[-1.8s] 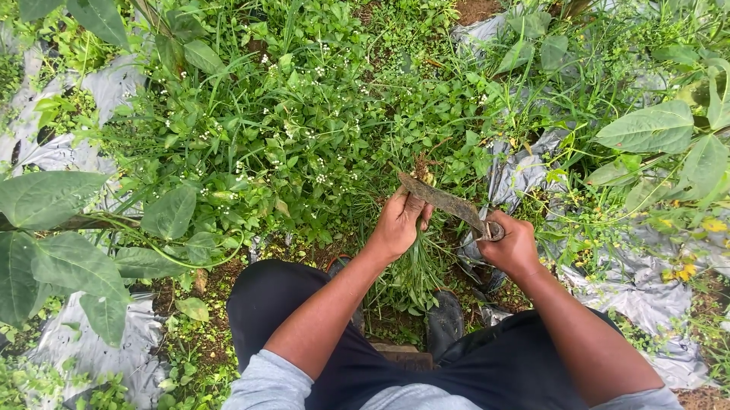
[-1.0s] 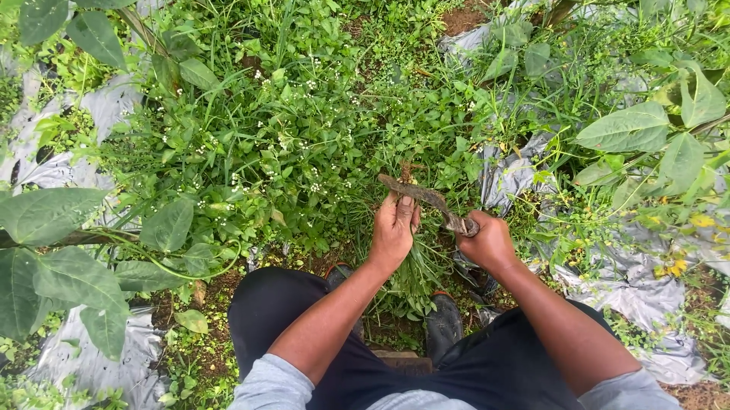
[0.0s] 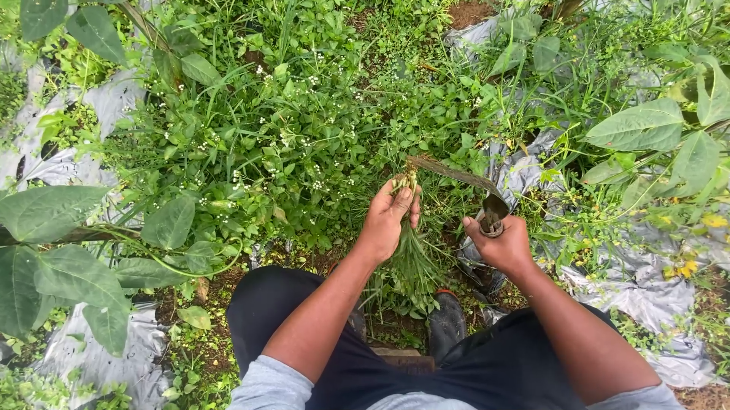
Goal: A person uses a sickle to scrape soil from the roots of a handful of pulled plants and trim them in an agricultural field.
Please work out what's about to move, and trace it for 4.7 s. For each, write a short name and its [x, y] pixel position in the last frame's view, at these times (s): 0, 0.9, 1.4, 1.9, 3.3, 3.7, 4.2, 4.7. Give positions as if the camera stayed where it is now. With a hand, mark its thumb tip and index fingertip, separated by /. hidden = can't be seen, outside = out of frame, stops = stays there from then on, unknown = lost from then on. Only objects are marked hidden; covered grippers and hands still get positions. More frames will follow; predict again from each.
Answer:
curved sickle with wooden handle: [492, 197] [469, 208] [467, 209] [467, 214] [458, 204] [448, 204] [456, 200] [445, 206]
bunch of long grass stalks: [407, 231] [414, 247] [407, 247] [408, 247] [402, 236] stops
left hand: [408, 189]/[418, 191] [409, 186]/[417, 208] [406, 188]/[411, 197] [407, 191]/[415, 205] [409, 192]/[407, 188] [409, 197]/[396, 187] [399, 200]/[386, 185] [406, 201]/[396, 189]
right hand: [464, 222]/[482, 243] [459, 223]/[475, 238] [465, 234]/[474, 235] [478, 239]/[481, 233] [459, 230]/[469, 239] [448, 240]/[462, 247] stops

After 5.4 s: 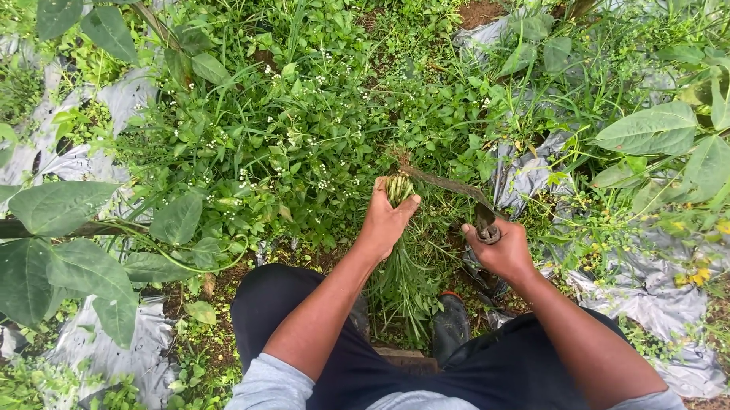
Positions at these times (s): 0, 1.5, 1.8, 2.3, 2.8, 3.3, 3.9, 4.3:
curved sickle with wooden handle: [480, 203] [459, 203] [463, 205] [461, 204] [446, 201] [452, 203] [487, 181] [483, 183]
bunch of long grass stalks: [400, 237] [417, 246] [413, 242] [406, 232] [403, 233] [401, 233] [404, 231] [418, 240]
left hand: [411, 198]/[403, 204] [416, 187]/[424, 206] [411, 186]/[423, 195] [407, 188]/[413, 196] [405, 190]/[409, 194] [406, 187]/[405, 188] [408, 183]/[415, 189] [434, 209]/[430, 203]
right hand: [467, 230]/[484, 248] [461, 239]/[468, 243] [452, 241]/[464, 246] [454, 240]/[466, 245] [444, 241]/[455, 250] [447, 242]/[458, 253] [465, 218]/[473, 235] [445, 223]/[449, 210]

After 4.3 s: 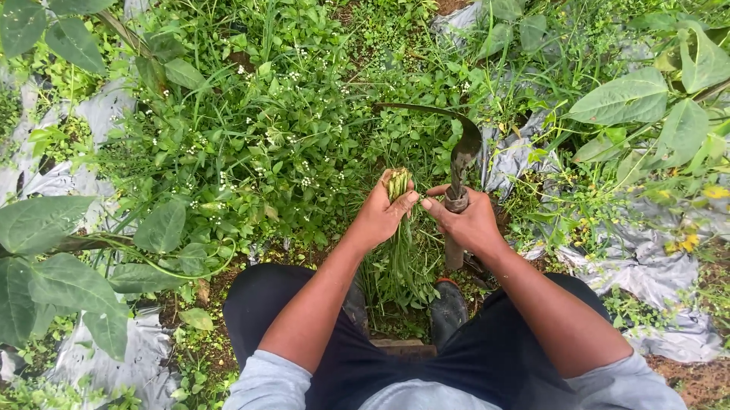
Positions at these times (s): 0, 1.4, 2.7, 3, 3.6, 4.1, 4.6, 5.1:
curved sickle with wooden handle: [461, 165] [442, 143] [423, 165] [448, 152] [420, 184] [422, 166] [432, 162] [431, 163]
bunch of long grass stalks: [400, 228] [376, 222] [392, 244] [374, 237] [367, 233] [385, 234] [391, 232] [390, 240]
left hand: [413, 195]/[410, 190] [391, 196]/[393, 187] [397, 228]/[401, 214] [380, 208]/[385, 198] [370, 201]/[360, 191] [396, 211]/[393, 199] [393, 204]/[395, 192] [395, 211]/[398, 197]
right hand: [426, 208]/[430, 196] [406, 187]/[412, 185] [397, 215]/[402, 201] [416, 186]/[420, 189] [404, 212]/[414, 211] [395, 201]/[404, 194] [407, 195]/[411, 188] [405, 199]/[409, 189]

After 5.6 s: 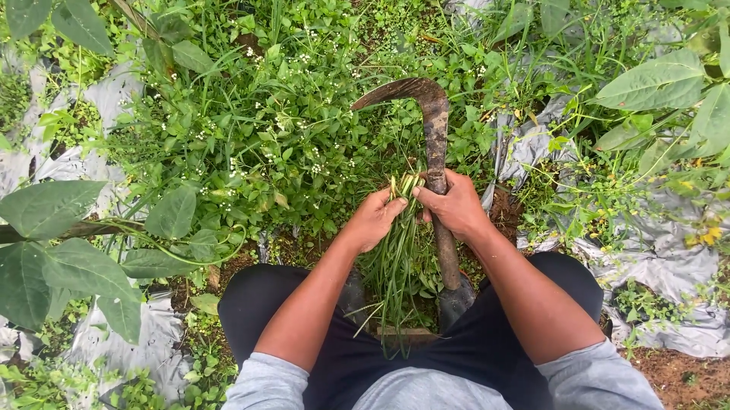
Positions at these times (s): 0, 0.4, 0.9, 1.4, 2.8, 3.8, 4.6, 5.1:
bunch of long grass stalks: [400, 231] [400, 225] [400, 226] [406, 217] [404, 220] [400, 228] [399, 230] [391, 239]
left hand: [405, 201]/[412, 188] [408, 199]/[409, 179] [421, 214]/[415, 185] [415, 216]/[409, 181] [416, 203]/[413, 185] [423, 213]/[420, 195] [429, 209]/[431, 192] [422, 211]/[421, 208]

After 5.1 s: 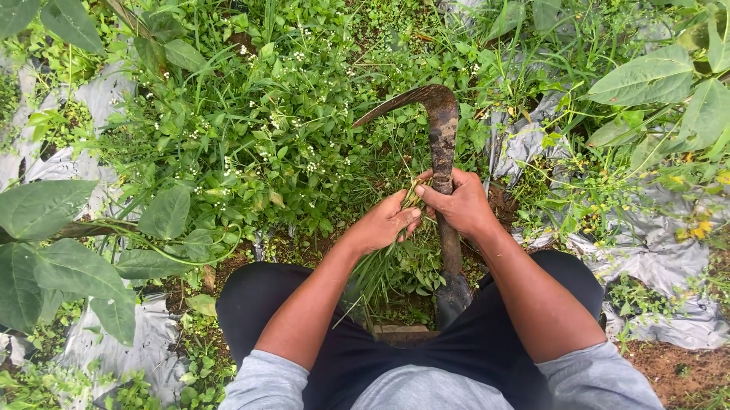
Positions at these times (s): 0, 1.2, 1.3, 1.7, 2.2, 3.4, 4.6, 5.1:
curved sickle with wooden handle: [443, 155] [437, 196] [438, 195] [438, 195] [431, 196] [418, 191] stops
bunch of long grass stalks: [389, 237] [382, 232] [383, 231] [384, 229] [386, 230] [372, 226] [373, 227] [374, 220]
left hand: [420, 209]/[419, 206] [392, 184]/[400, 198] [392, 184]/[401, 196] [389, 179]/[399, 193] [384, 182]/[397, 196] [379, 185]/[383, 201] stops
right hand: [419, 192]/[422, 179] [448, 223]/[459, 212] [449, 220]/[453, 207] [442, 224]/[453, 219] [440, 218]/[452, 215] [428, 222]/[441, 221] [429, 219]/[442, 221] [427, 221]/[438, 225]

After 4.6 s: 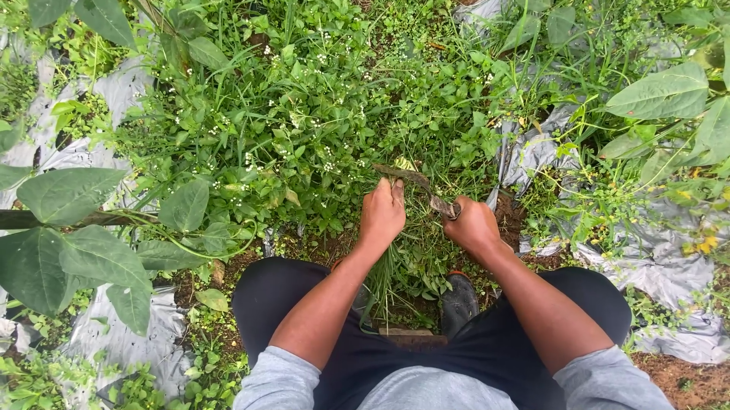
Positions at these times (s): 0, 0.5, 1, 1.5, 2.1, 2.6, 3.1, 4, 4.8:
curved sickle with wooden handle: [430, 192] [433, 191] [462, 172] [463, 170] [457, 171] [448, 172] [429, 190] [421, 193] [427, 192]
bunch of long grass stalks: [388, 228] [389, 221] [394, 212] [386, 216] [411, 214] [388, 206] [378, 208] [393, 217] [384, 211]
left hand: [398, 190]/[398, 204] [399, 190]/[401, 202] [402, 189]/[400, 192] [424, 200]/[423, 204] [442, 216]/[432, 202] [401, 179]/[398, 198] [391, 181]/[391, 190] [403, 191]/[403, 201] [396, 179]/[390, 192]
right hand: [441, 223]/[454, 225] [439, 224]/[450, 229] [445, 202]/[456, 218] [426, 197]/[434, 204] [425, 199]/[435, 208] [432, 202]/[447, 205] [439, 216]/[447, 207] [436, 223]/[445, 218] [430, 219]/[440, 216]

